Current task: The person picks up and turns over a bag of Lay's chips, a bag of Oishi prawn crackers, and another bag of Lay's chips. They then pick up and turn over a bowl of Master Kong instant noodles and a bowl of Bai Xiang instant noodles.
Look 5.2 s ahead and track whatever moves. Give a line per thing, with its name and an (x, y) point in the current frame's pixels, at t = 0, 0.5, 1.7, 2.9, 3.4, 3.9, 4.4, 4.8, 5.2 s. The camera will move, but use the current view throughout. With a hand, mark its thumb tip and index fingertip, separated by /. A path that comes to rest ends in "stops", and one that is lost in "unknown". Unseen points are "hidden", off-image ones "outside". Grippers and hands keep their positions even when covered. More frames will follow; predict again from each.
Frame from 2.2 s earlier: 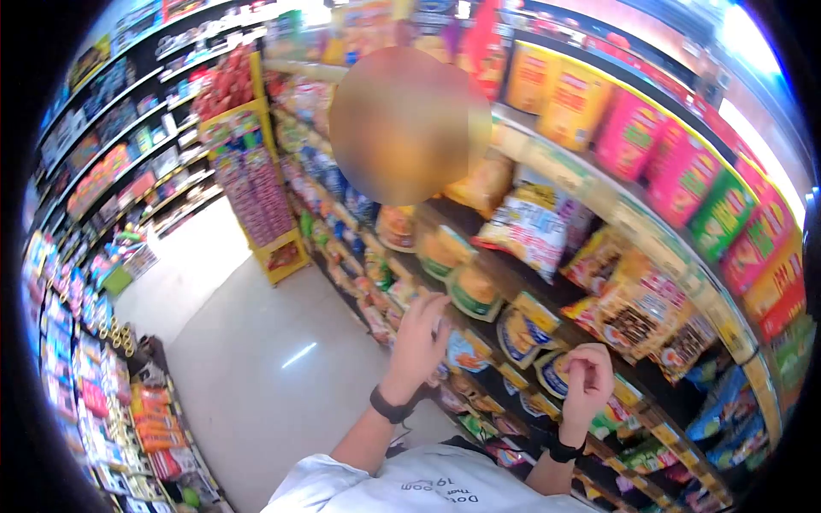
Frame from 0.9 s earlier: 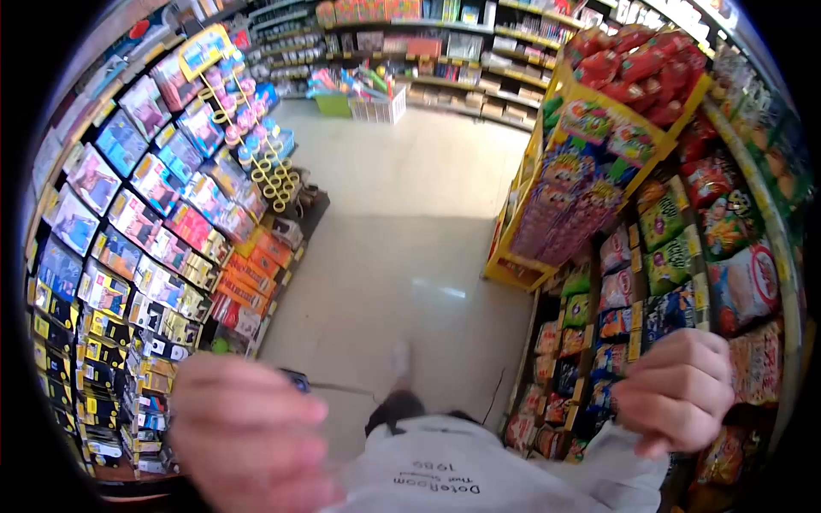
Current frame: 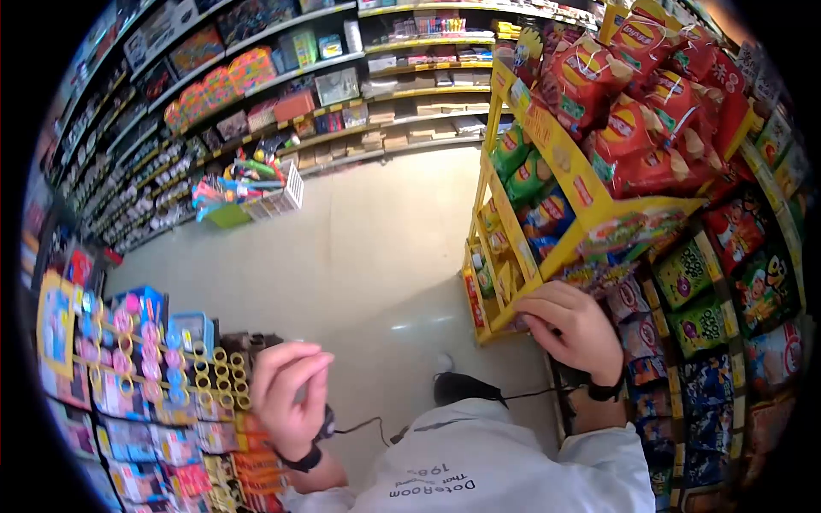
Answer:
green Lay's chip bag: (529, 180) (529, 180) (519, 164) (382, 296) (326, 392) outside outside outside hidden
left hand: (320, 359)/(317, 357) (373, 189)/(376, 186) (488, 134)/(506, 116) (366, 253)/(392, 269) (330, 350)/(350, 384) (387, 508)/outside outside outside unknown
right hand: (531, 320)/(522, 306) (506, 174)/(511, 169) (506, 149)/(521, 161) (339, 247)/(332, 269) (306, 347)/(295, 373) (360, 499)/outside outside unknown

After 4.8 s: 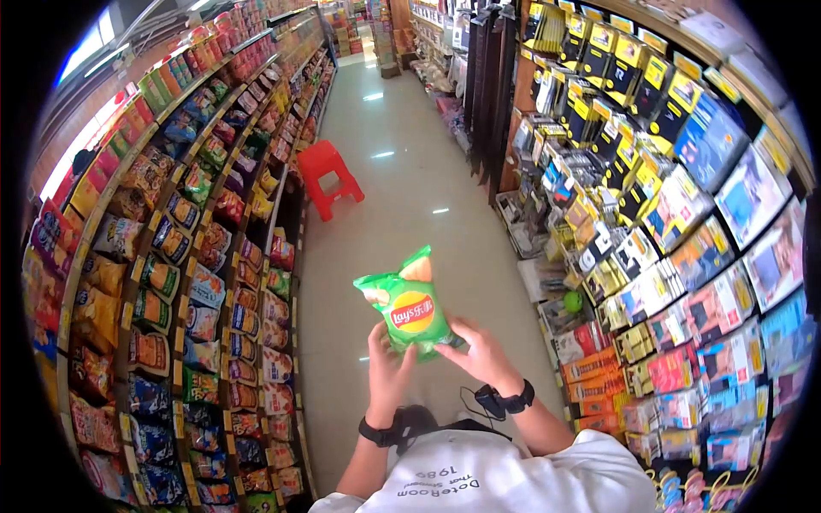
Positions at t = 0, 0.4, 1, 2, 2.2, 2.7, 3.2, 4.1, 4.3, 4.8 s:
green Lay's chip bag: (410, 309) (441, 189) (447, 114) (428, 49) (431, 47) (426, 33) (417, 28) (407, 16) (398, 20) (385, 18)
left hand: (412, 346)/(385, 322) (432, 217)/(417, 197) (437, 129)/(428, 117) (422, 53)/(418, 50) (424, 51)/(420, 47) (420, 34)/(417, 32) (413, 30)/(409, 28) (405, 18)/(401, 18) (398, 22)/(394, 22) (384, 20)/(381, 21)
right hand: (438, 347)/(441, 314) (450, 222)/(457, 208) (449, 131)/(454, 128) (431, 55)/(436, 52) (431, 54)/(437, 52) (428, 39)/(432, 38) (418, 32)/(422, 32) (408, 19)/(411, 18) (401, 20)/(403, 20) (387, 19)/(390, 19)

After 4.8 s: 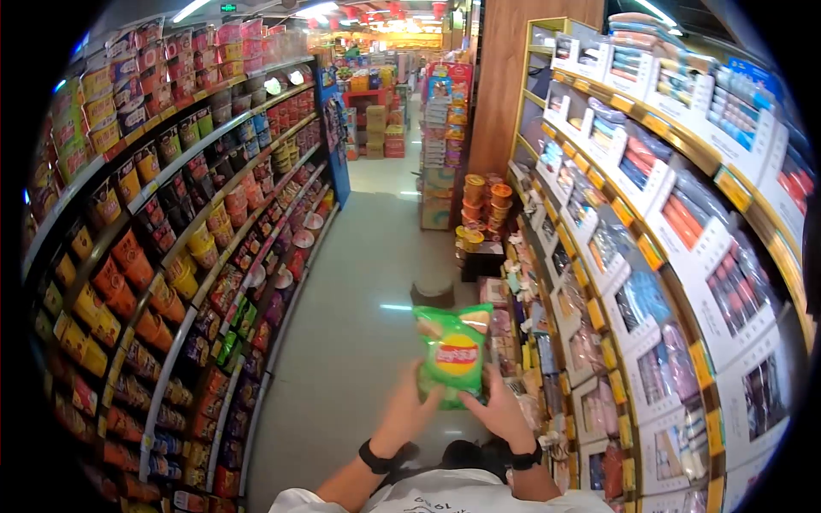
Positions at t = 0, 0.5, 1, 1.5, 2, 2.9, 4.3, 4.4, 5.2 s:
green Lay's chip bag: (454, 354) (388, 232) (266, 234) (151, 361) outside hidden hidden hidden hidden
left hand: (438, 388)/(421, 363) (385, 258)/(364, 242) (277, 248)/(253, 255) (170, 366)/(157, 385) outside unknown
right hand: (461, 397)/(481, 367) (397, 259)/(403, 240) (292, 249)/(279, 233) (178, 358)/(162, 352) (162, 507)/outside unknown

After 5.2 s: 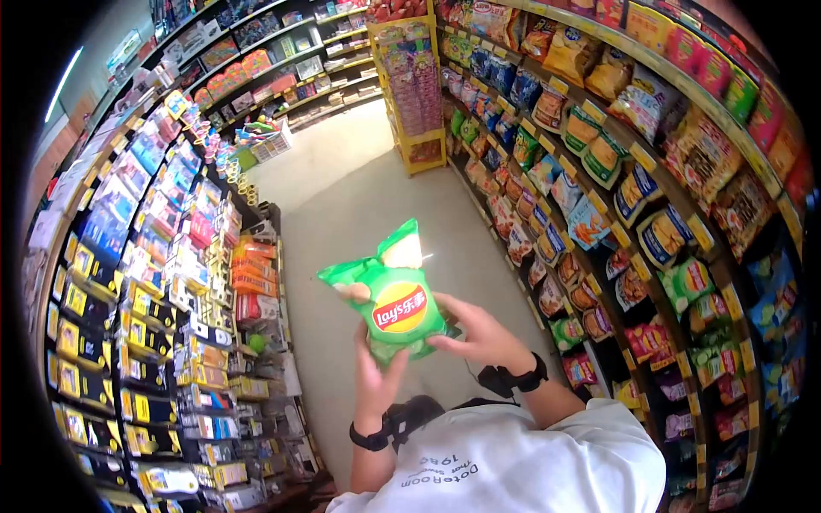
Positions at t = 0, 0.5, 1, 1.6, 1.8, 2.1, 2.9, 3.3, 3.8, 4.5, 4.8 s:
green Lay's chip bag: (395, 305) (370, 141) (388, 98) (405, 69) (407, 62) (415, 62) (442, 59) (440, 63) (443, 82) (448, 106) (462, 104)
left hand: (406, 349)/(368, 315) (362, 167)/(353, 148) (378, 111)/(373, 100) (391, 78)/(392, 71) (393, 70)/(396, 63) (403, 66)/(408, 61) (430, 62)/(436, 61) (427, 66)/(435, 66) (429, 79)/(441, 79) (437, 105)/(452, 109) (452, 97)/(465, 100)
right hand: (430, 343)/(423, 296) (375, 163)/(386, 143) (390, 109)/(400, 102) (402, 75)/(411, 73) (403, 69)/(413, 68) (409, 66)/(420, 68) (434, 61)/(444, 64) (427, 63)/(439, 65) (429, 88)/(441, 88) (433, 103)/(444, 107) (446, 106)/(453, 111)

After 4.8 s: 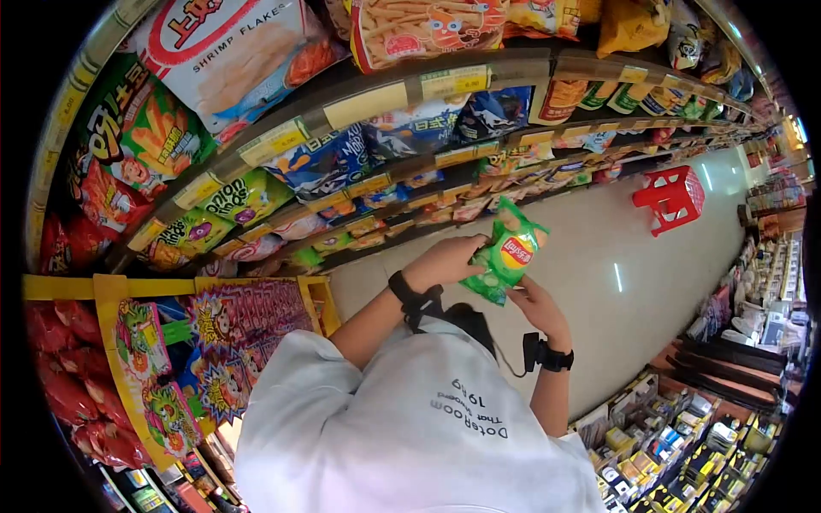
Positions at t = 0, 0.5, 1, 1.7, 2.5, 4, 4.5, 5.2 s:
green Lay's chip bag: (509, 253) (583, 279) (636, 344) (710, 313) (734, 243) (703, 114) stops
left hand: (477, 272)/(480, 241) (558, 306)/(563, 269) (617, 359)/(625, 332) (700, 322)/(707, 304) (731, 261)/(728, 238) (706, 124)/(702, 110) (711, 135)/(711, 126) (745, 207)/(747, 204)
right hand: (504, 290)/(502, 274) (591, 321)/(588, 300) (633, 377)/(634, 356) (702, 339)/(702, 326) (741, 270)/(741, 256) (713, 131)/(713, 117) (733, 156)/(732, 145) (759, 234)/(758, 230)

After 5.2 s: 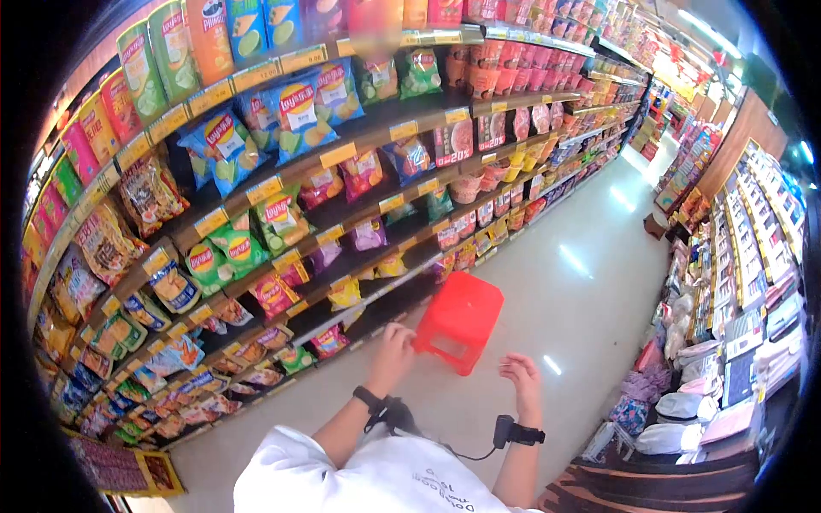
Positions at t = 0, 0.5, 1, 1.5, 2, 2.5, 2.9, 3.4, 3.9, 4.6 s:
red instant noodle bowl: hidden hidden (585, 87) (585, 87) (585, 87) (585, 87) (585, 87) (585, 87) (585, 87) (620, 100)
left hand: (406, 346)/(412, 336) (486, 294)/(491, 288) (561, 248)/(565, 246) (619, 230)/(621, 230) (649, 217)/(650, 217) (642, 173)/(642, 174) (627, 145)/(626, 145) (608, 104)/(603, 97) (591, 92)/(582, 80) (624, 111)/(612, 98)
right hand: (515, 363)/(509, 355) (585, 335)/(580, 331) (651, 320)/(649, 316) (697, 287)/(695, 285) (693, 289)/(690, 287) (689, 238)/(687, 239) (669, 199)/(667, 199) (631, 134)/(629, 131) (596, 85)/(591, 80) (633, 103)/(632, 96)

